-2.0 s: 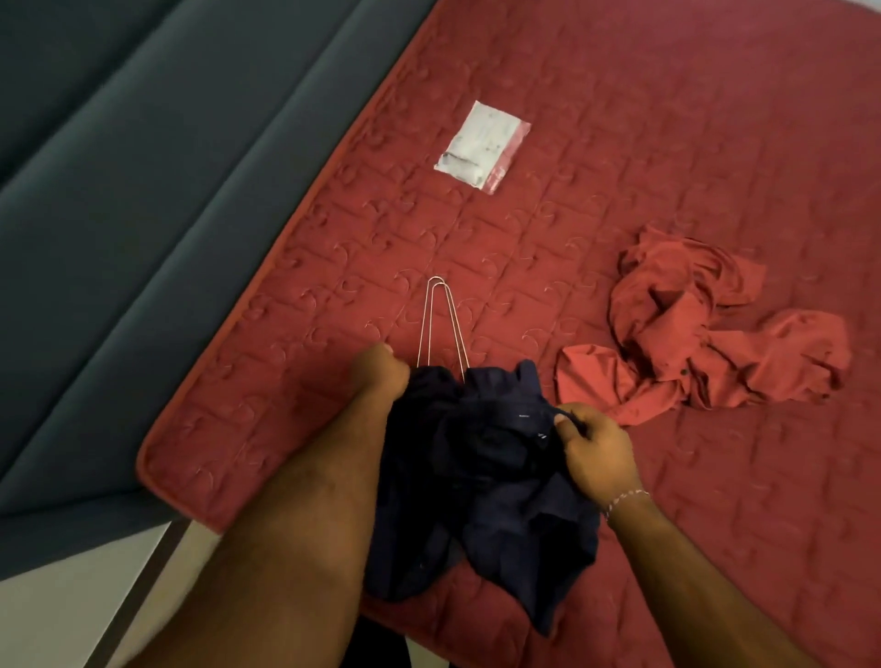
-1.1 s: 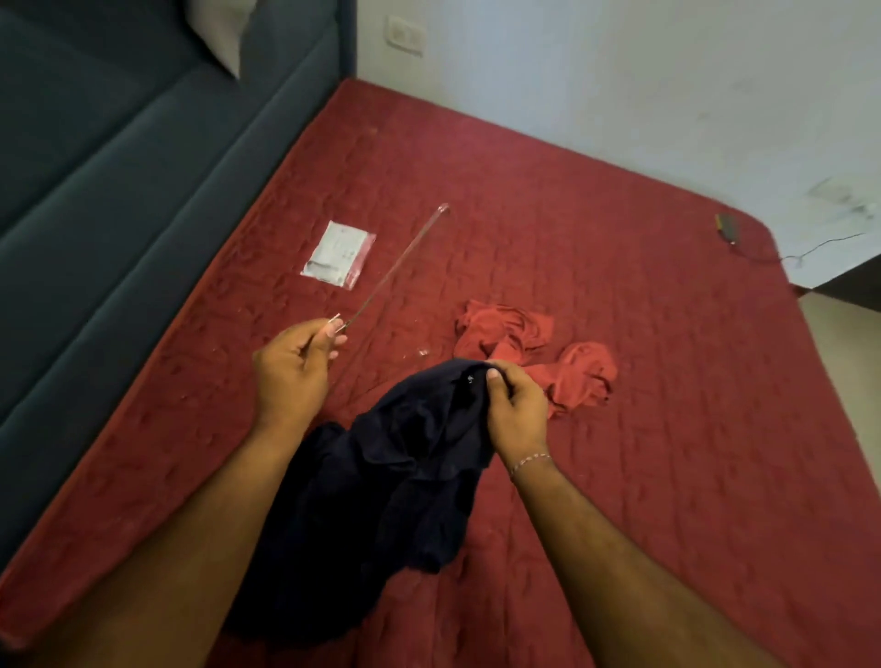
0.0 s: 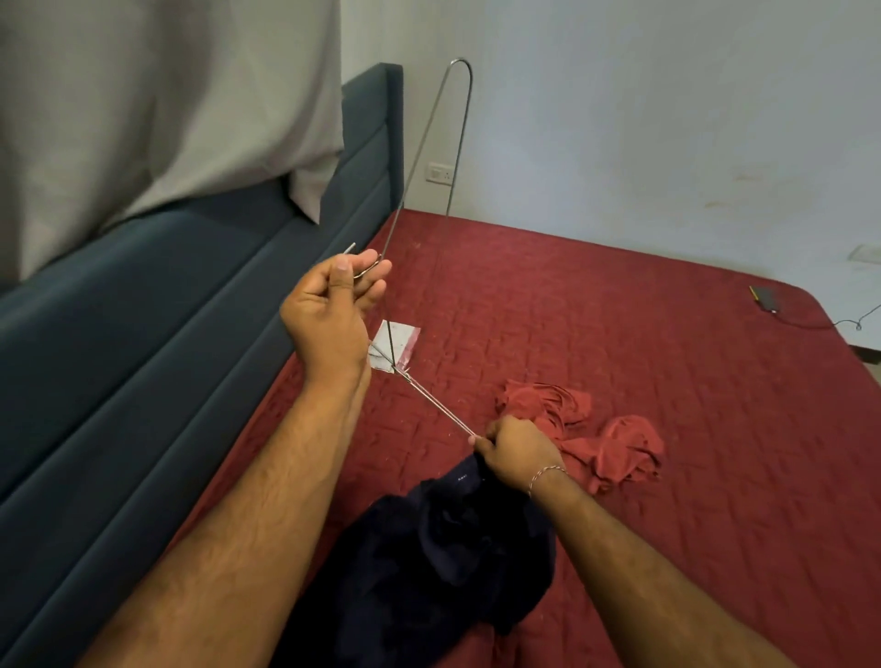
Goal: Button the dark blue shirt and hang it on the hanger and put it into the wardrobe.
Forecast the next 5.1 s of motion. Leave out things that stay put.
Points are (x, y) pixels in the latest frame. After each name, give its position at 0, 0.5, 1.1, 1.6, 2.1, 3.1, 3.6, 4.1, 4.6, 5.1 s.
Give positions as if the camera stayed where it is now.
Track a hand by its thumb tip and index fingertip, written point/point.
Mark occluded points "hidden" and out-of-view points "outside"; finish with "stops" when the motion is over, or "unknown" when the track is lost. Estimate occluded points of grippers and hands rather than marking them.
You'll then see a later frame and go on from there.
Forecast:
dark blue shirt: (427, 565) (420, 567) (422, 577) (418, 581) (405, 582) (416, 538) (450, 531) (455, 519) (456, 507) (455, 496)
metal wire hanger: (410, 241) (353, 301) (344, 471) (356, 435) (315, 465) (405, 474) (460, 389) (480, 423) (493, 411) (490, 412)
metal wire hanger: (440, 406) (426, 441) (412, 468) (419, 443) (400, 427) (398, 440) stops
left hand: (340, 260)/(365, 264) (286, 310)/(306, 310) (373, 386)/(379, 394) (360, 400)/(373, 397) (324, 406)/(303, 419) (443, 438)/(427, 448) (401, 420)/(387, 395) (417, 431)/(427, 433) (400, 393)/(409, 394) (398, 367)/(421, 384)
right hand: (471, 438)/(496, 460) (469, 445)/(491, 457) (463, 465)/(485, 472) (472, 459)/(494, 463) (456, 451)/(476, 470) (463, 425)/(447, 418) (512, 399)/(497, 395) (525, 412)/(543, 435) (547, 429)/(554, 430) (561, 434)/(551, 410)

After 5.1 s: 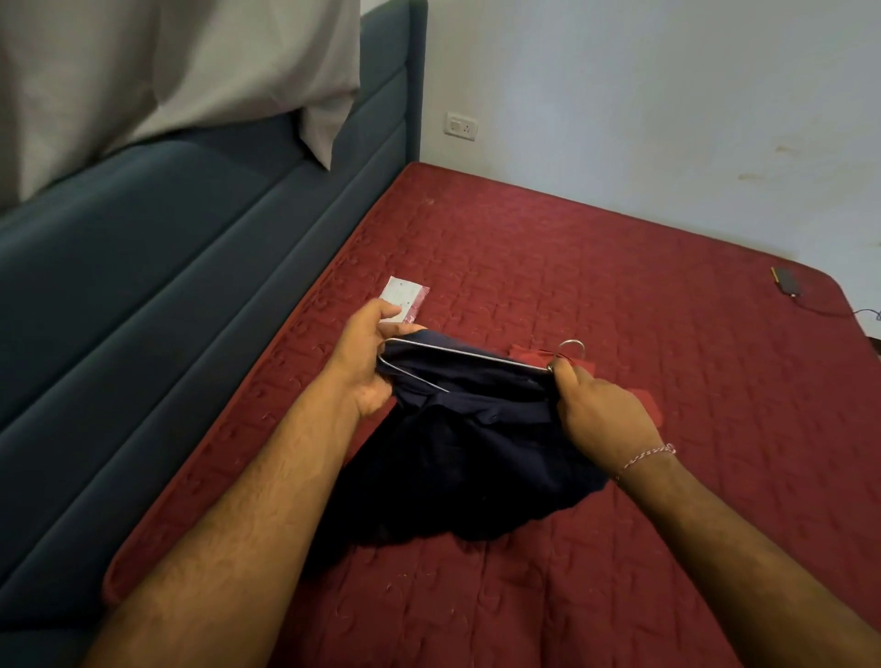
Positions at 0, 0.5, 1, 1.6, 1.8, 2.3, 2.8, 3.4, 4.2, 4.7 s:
dark blue shirt: (454, 448) (458, 483) (469, 482) (457, 489) (456, 503) (463, 496) (460, 474) (450, 484) (450, 491) (445, 498)
metal wire hanger: (496, 369) (485, 407) (496, 410) (517, 399) (509, 406) (515, 397) (492, 375) (474, 378) (480, 376) (475, 382)
left hand: (405, 317)/(428, 336) (427, 355)/(408, 366) (452, 378)/(460, 351) (403, 424)/(479, 399) (440, 447)/(447, 438) (484, 441)/(471, 449) (467, 420)/(448, 430) (468, 420)/(464, 438) (465, 425)/(464, 445) (466, 414)/(463, 435)
right hand: (565, 396)/(558, 371) (516, 401)/(509, 404) (517, 383)/(505, 380) (550, 369)/(532, 365) (543, 373)/(525, 376) (527, 407)/(549, 374) (525, 425)/(542, 438) (478, 429)/(485, 420) (466, 433)/(465, 422) (479, 421)/(479, 417)

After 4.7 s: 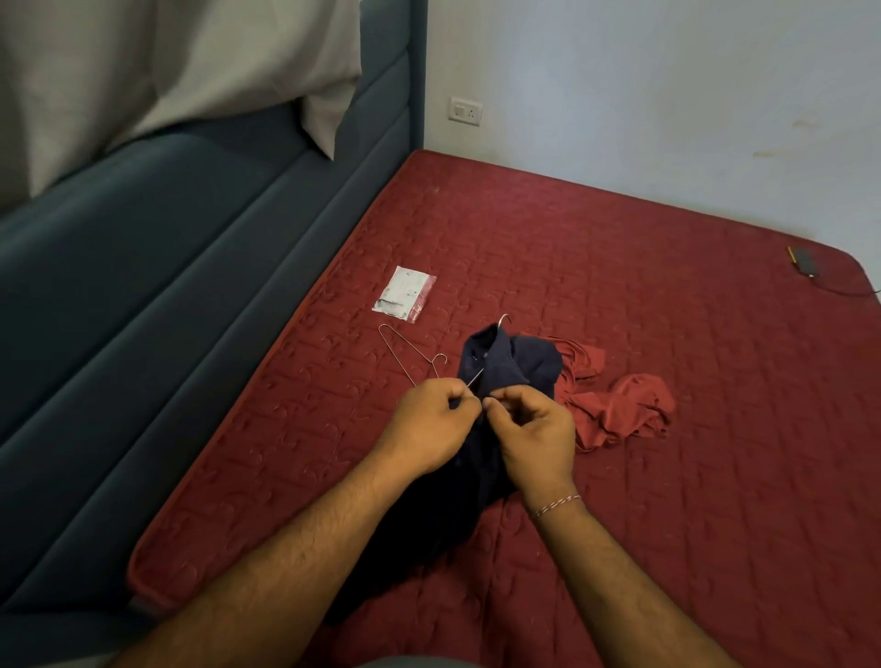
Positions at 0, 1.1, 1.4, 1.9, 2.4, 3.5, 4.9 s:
dark blue shirt: (454, 482) (433, 466) (418, 455) (399, 428) (401, 422) outside hidden
metal wire hanger: (482, 366) (461, 351) (459, 358) (433, 326) (421, 307) hidden hidden
left hand: (474, 399)/(471, 420) (437, 403)/(442, 395) (413, 397)/(421, 387) (381, 329)/(412, 301) (405, 313)/(414, 308) unknown
right hand: (486, 406)/(487, 401) (500, 412)/(491, 398) (507, 321)/(495, 301) (450, 296)/(460, 305) (445, 300)/(468, 287) unknown

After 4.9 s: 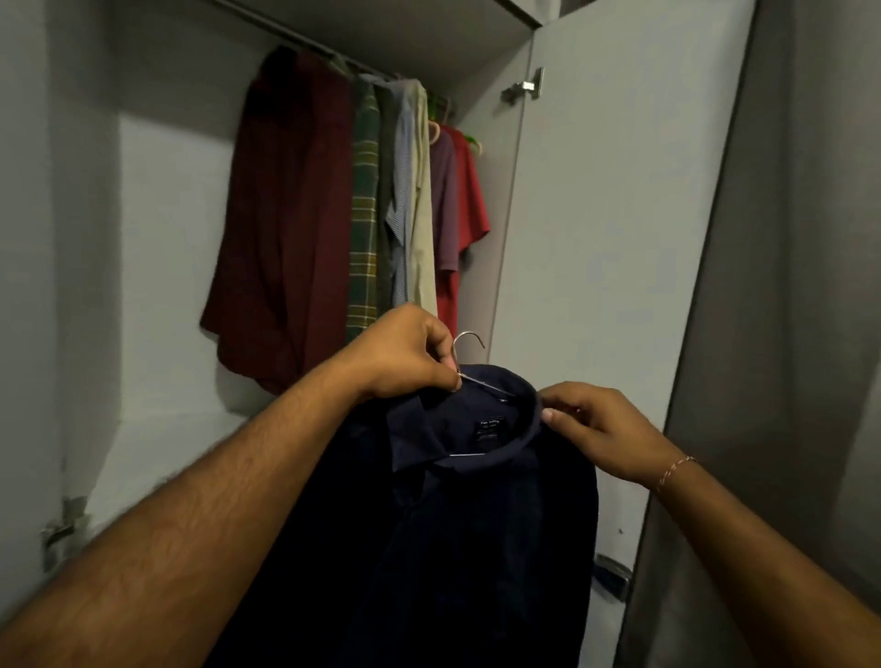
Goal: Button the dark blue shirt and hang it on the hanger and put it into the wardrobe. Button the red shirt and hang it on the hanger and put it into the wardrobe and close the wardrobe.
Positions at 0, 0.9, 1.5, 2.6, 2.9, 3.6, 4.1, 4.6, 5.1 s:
dark blue shirt: (440, 537) (359, 340) (286, 208) (283, 181) (281, 197) (289, 247) hidden hidden hidden
metal wire hanger: (465, 375) (349, 203) (269, 90) (296, 64) hidden hidden hidden hidden hidden
left hand: (452, 385)/(451, 381) (274, 220)/(285, 223) (267, 148)/(270, 137) (265, 140)/(257, 133) (252, 145)/(251, 120) (85, 438)/(86, 368) unknown
right hand: (546, 408)/(527, 407) (439, 237)/(430, 250) (318, 119)/(324, 129) (316, 87)/(323, 85) (301, 117)/(309, 81) (149, 407)/(110, 356) unknown

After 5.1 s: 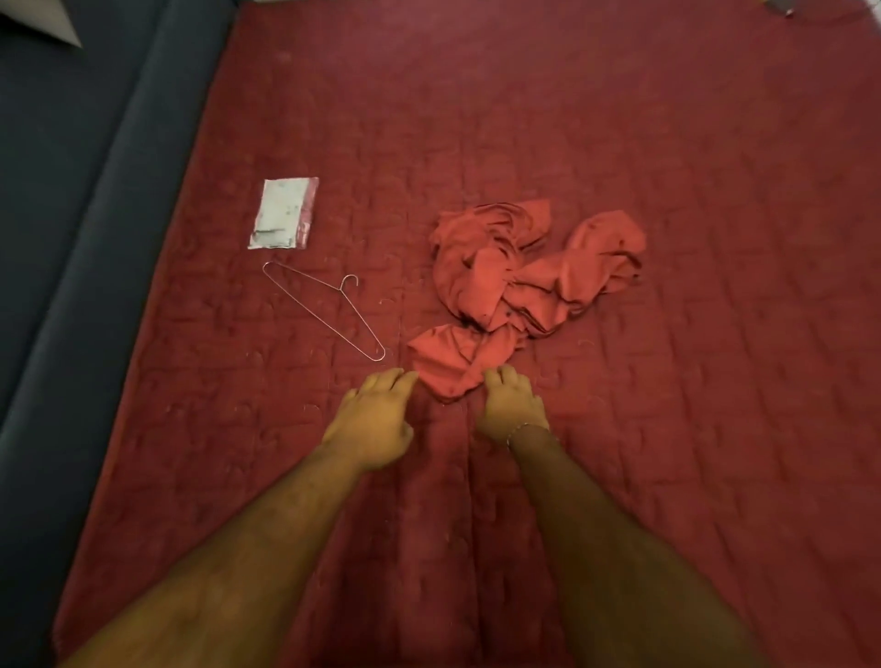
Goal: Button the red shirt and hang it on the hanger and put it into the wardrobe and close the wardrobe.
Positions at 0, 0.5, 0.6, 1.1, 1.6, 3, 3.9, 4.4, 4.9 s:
red shirt: (512, 287) (502, 269) (489, 265) (390, 152) (238, 314) (382, 344) (274, 311) (229, 323) (233, 417)
left hand: (403, 427)/(413, 369) (421, 404)/(394, 350) (448, 383)/(406, 331) outside (179, 338)/(173, 171) outside unknown
right hand: (481, 414)/(487, 373) (431, 339)/(432, 326) (428, 337)/(439, 324) (423, 289)/(440, 236) outside/(174, 27) unknown

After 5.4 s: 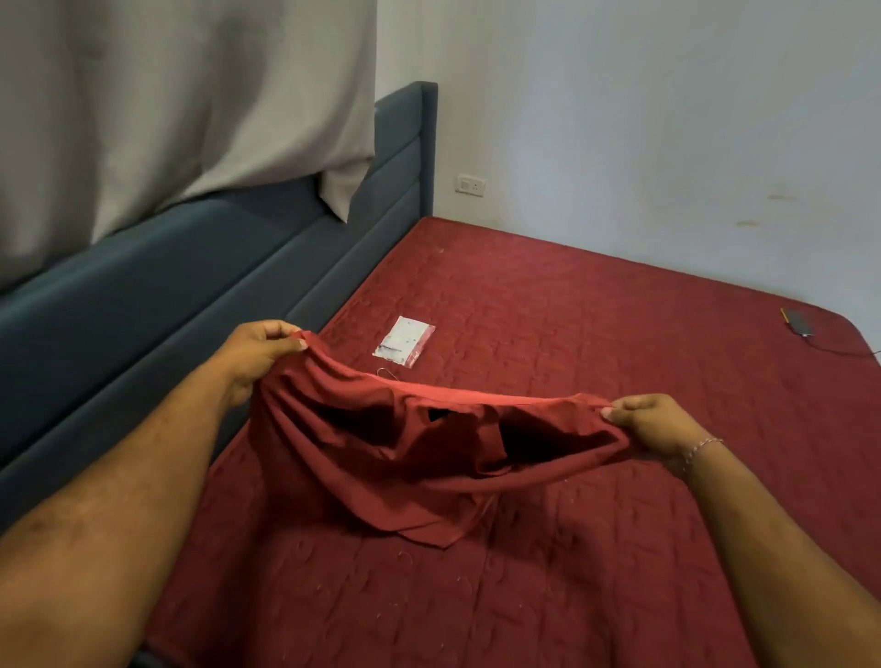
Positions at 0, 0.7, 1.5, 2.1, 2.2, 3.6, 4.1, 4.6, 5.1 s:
red shirt: (420, 448) (387, 466) (320, 447) (314, 461) (319, 465) (361, 525) (378, 518) (392, 514) (386, 515)
left hand: (304, 352)/(309, 346) (371, 423)/(382, 405) (330, 423)/(330, 399) (337, 431)/(336, 393) (336, 433)/(339, 396) (346, 453)/(351, 448) (332, 408)/(339, 392) (402, 434)/(403, 426) (400, 429)/(397, 437)
right hand: (603, 417)/(606, 424) (414, 429)/(415, 429) (337, 423)/(343, 417) (329, 434)/(335, 419) (334, 438)/(338, 424) (419, 513)/(432, 500) (459, 488)/(457, 490) (433, 439)/(423, 433) (411, 444)/(406, 428)

